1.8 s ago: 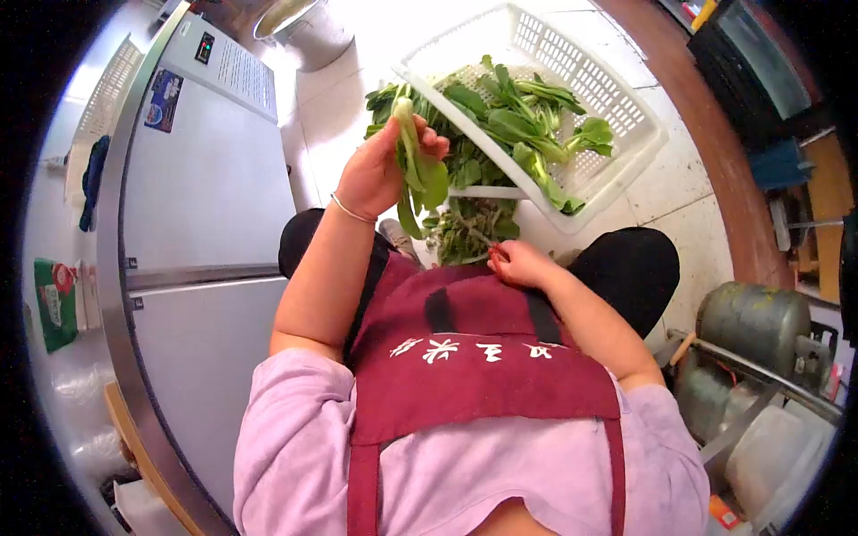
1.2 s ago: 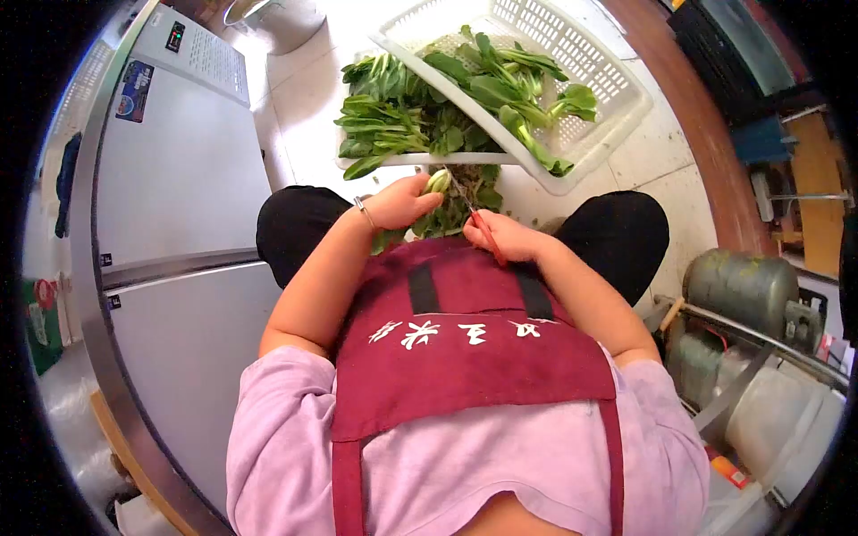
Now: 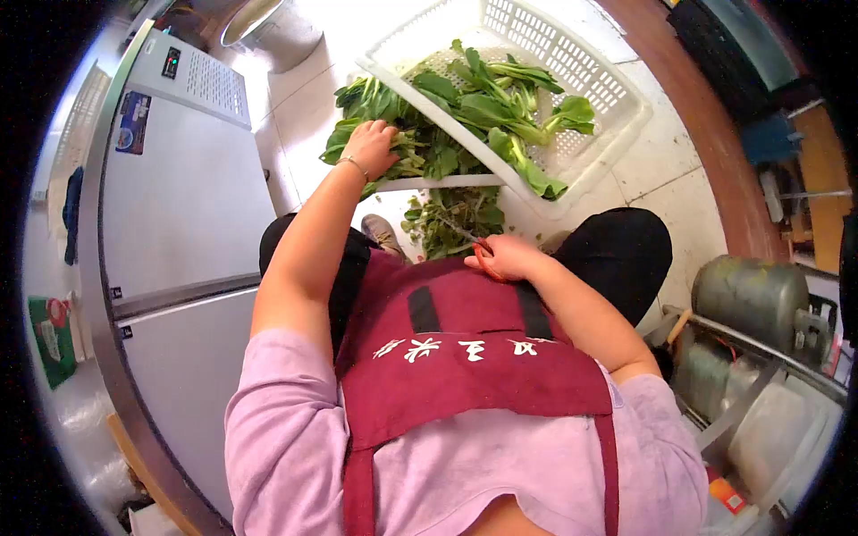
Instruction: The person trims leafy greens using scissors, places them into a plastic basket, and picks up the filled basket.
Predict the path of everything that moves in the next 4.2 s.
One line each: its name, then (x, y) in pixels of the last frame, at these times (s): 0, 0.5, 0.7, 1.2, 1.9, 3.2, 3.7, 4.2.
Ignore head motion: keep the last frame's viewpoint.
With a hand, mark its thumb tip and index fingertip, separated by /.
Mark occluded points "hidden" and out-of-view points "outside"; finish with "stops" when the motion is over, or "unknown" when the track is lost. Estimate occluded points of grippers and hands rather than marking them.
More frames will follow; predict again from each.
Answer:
leafy bok choy: hidden hidden (531, 128) (534, 95) (383, 201) (411, 238) (380, 146) (384, 149)
left hand: (394, 154)/(394, 132) (511, 95)/(512, 90) (544, 134)/(546, 123) (539, 100)/(538, 91) (383, 162)/(411, 173) (432, 211)/(426, 225) (387, 141)/(386, 128) (383, 175)/(384, 122)
right hand: (468, 263)/(494, 261) (463, 263)/(482, 257) (465, 264)/(487, 261) (472, 262)/(493, 261) (472, 245)/(486, 253) (460, 257)/(485, 268) stops

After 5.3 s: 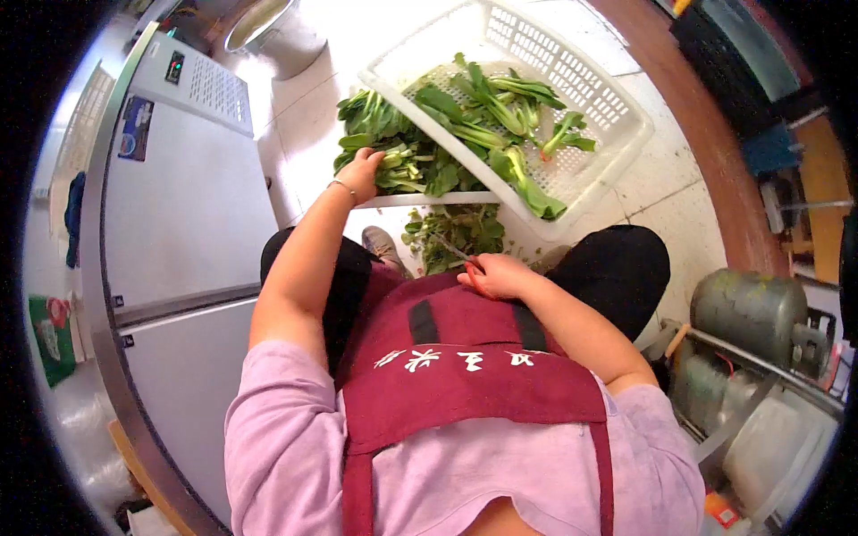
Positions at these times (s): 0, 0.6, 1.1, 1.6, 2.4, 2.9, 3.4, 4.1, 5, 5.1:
bunch of bok choy: (483, 118) (483, 118) (480, 119) (465, 134) (366, 155) (395, 238) (423, 257) (427, 256) (400, 220) (398, 215)
left hand: (368, 183)/(384, 153) (502, 110)/(512, 102) (506, 110)/(516, 104) (477, 146)/(487, 128) (326, 123)/(359, 106) (412, 235)/(403, 218) (438, 265)/(433, 253) (445, 266)/(433, 255) (391, 194)/(416, 193) (386, 189)/(412, 188)

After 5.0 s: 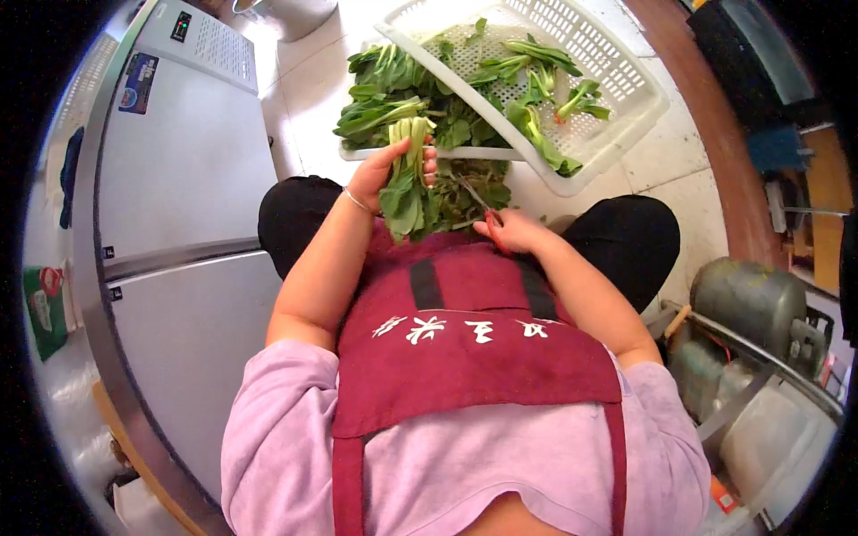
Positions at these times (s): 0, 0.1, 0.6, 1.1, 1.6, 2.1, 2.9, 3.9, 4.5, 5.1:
bunch of bok choy: (409, 172) (407, 165) (380, 145) (389, 116) (392, 126) (401, 120) hidden hidden (386, 130) (386, 130)
slender bok choy: (546, 55) (546, 55) (546, 55) (546, 55) (546, 55) (546, 55) (543, 58) (443, 124) (420, 198) (426, 200)
left hand: (405, 138)/(430, 139) (400, 131)/(427, 133) (373, 117)/(381, 122) (400, 126)/(410, 101) (400, 146)/(401, 130) (405, 140)/(401, 128) (521, 49)/(531, 39) (450, 87)/(468, 77) (430, 172)/(438, 185) (438, 181)/(444, 198)

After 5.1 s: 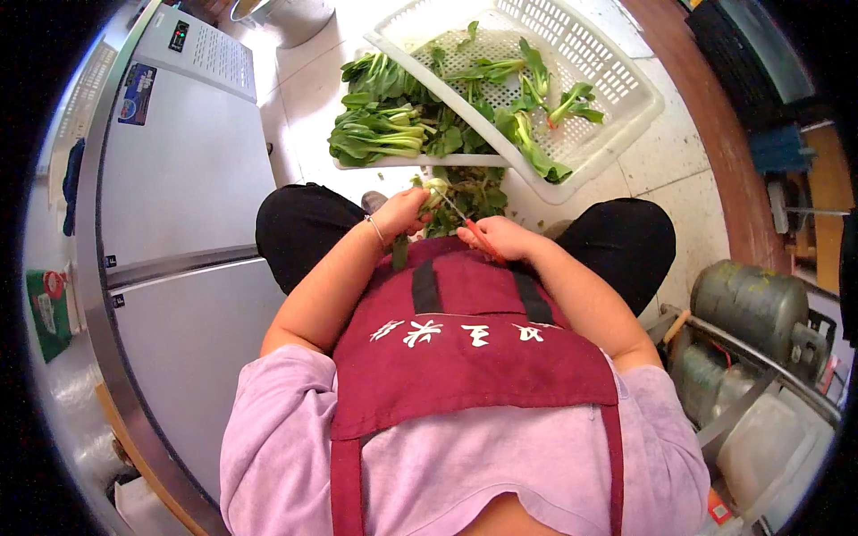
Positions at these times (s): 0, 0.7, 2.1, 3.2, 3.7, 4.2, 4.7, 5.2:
slender bok choy: (418, 208) (389, 171) hidden hidden hidden hidden hidden hidden
thin dark-leaved bok choy: (487, 72) (487, 72) (514, 65) (401, 171) (407, 199) (412, 193) (423, 202) (416, 204)
left hand: (428, 190)/(434, 206) (413, 163)/(396, 163) (512, 65)/(510, 58) (392, 134)/(411, 132) (418, 176)/(421, 185) (420, 172)/(421, 181) (437, 192)/(430, 200) (433, 198)/(424, 207)
right hand: (456, 233)/(482, 249) (464, 241)/(491, 246) (465, 232)/(482, 233) (455, 227)/(467, 230) (453, 238)/(468, 242) (455, 233)/(474, 242) (455, 231)/(476, 252) (457, 235)/(482, 251)

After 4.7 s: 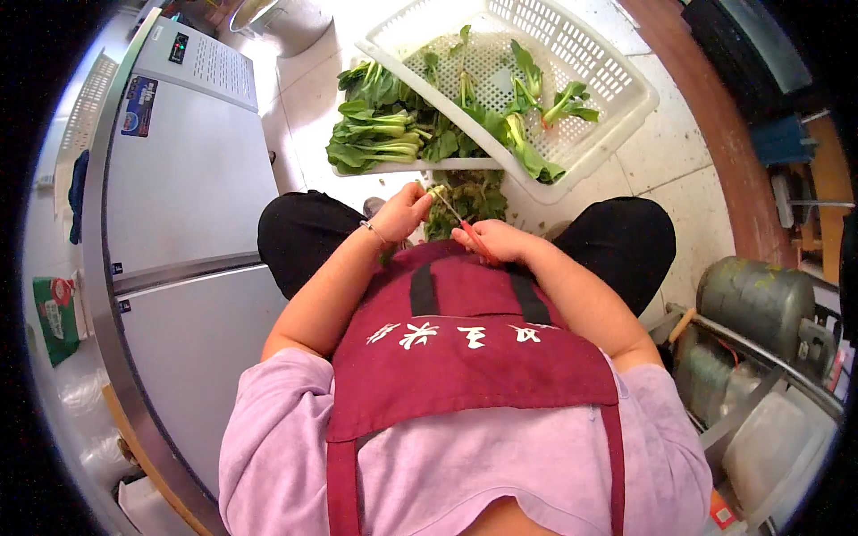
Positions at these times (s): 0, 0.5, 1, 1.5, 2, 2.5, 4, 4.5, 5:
thin dark-leaved bok choy: (418, 206) (412, 208) (377, 127) (377, 125) hidden hidden hidden hidden hidden
large bok choy: (528, 150) (528, 150) (528, 150) (528, 150) (528, 150) (524, 144) (343, 211) (385, 200) (410, 209)
left hand: (432, 197)/(426, 205) (428, 203)/(420, 212) (389, 143)/(388, 122) (354, 109)/(349, 106) (526, 103)/(516, 97) (531, 127)/(528, 111) (340, 164)/(389, 143) (396, 177)/(405, 167) (426, 212)/(419, 199)
right hand: (450, 235)/(473, 255) (453, 239)/(479, 254) (455, 235)/(478, 240) (452, 237)/(475, 241) (455, 234)/(476, 241) (461, 233)/(479, 237) (462, 235)/(484, 236) (463, 230)/(487, 237) (450, 246)/(467, 244)

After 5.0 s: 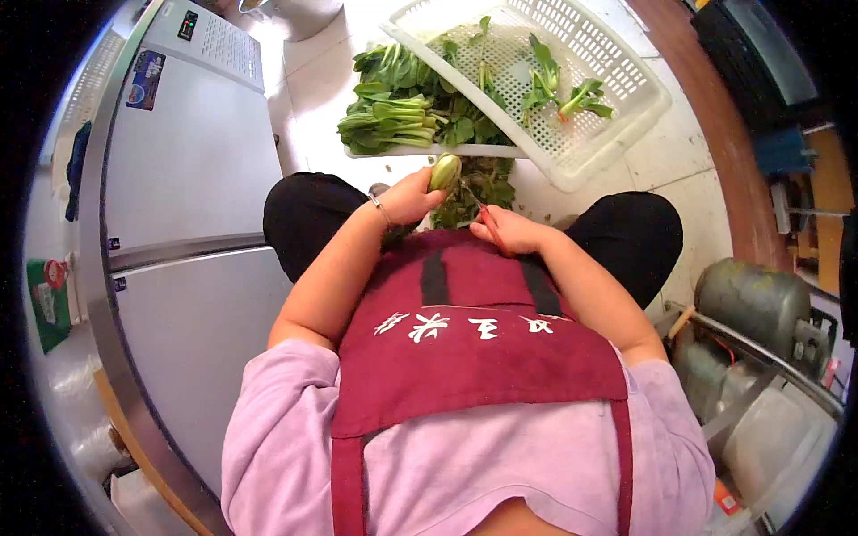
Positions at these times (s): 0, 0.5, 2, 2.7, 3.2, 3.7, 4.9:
large bok choy: (429, 190) (442, 198) (351, 154) (343, 121) (380, 79) (389, 85) hidden
left hand: (445, 194)/(437, 182) (457, 206)/(442, 193) (326, 118)/(339, 122) (331, 90)/(342, 90) (405, 93)/(395, 78) (366, 53)/(367, 46) (491, 74)/(472, 70)

